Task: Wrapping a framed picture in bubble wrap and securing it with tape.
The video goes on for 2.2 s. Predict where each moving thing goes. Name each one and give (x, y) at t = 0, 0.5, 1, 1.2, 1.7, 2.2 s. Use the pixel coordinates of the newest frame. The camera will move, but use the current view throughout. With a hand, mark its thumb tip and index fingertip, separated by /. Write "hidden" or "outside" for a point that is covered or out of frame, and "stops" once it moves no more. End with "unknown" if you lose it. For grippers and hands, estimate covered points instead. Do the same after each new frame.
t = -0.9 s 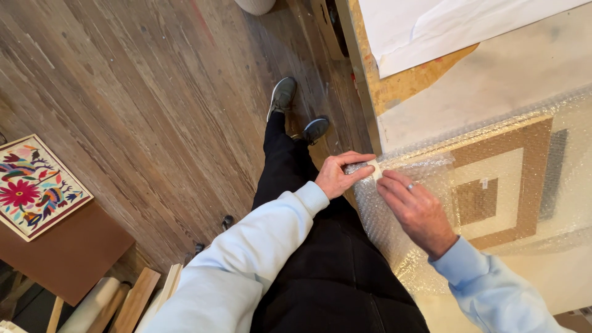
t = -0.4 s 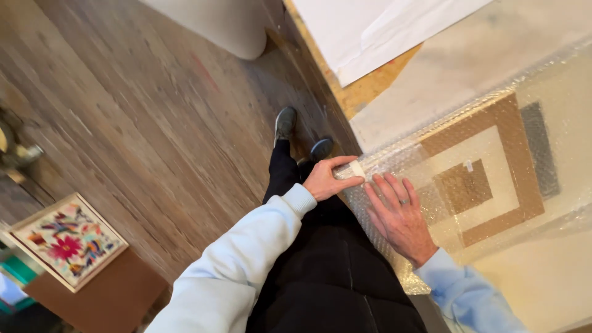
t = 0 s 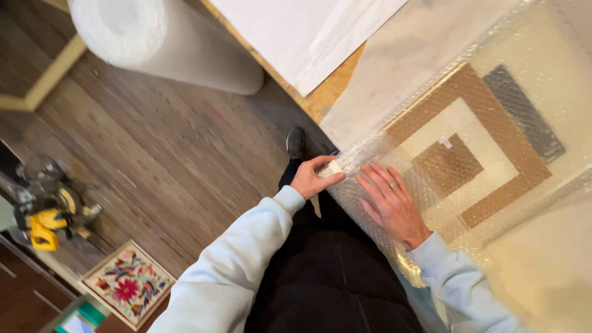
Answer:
bubble wrap sheet around framed picture: (449, 171) (442, 170) (374, 170) hidden hidden hidden
left hand: (342, 177)/(336, 159) (343, 172)/(335, 153) (234, 179)/(237, 176) (165, 161)/(178, 171) (106, 89)/(111, 87) outside
right hand: (359, 202)/(356, 174) (343, 194)/(342, 171) (200, 190)/(187, 181) (156, 171)/(157, 168) (59, 16)/(59, 38) (123, 26)/(120, 32)

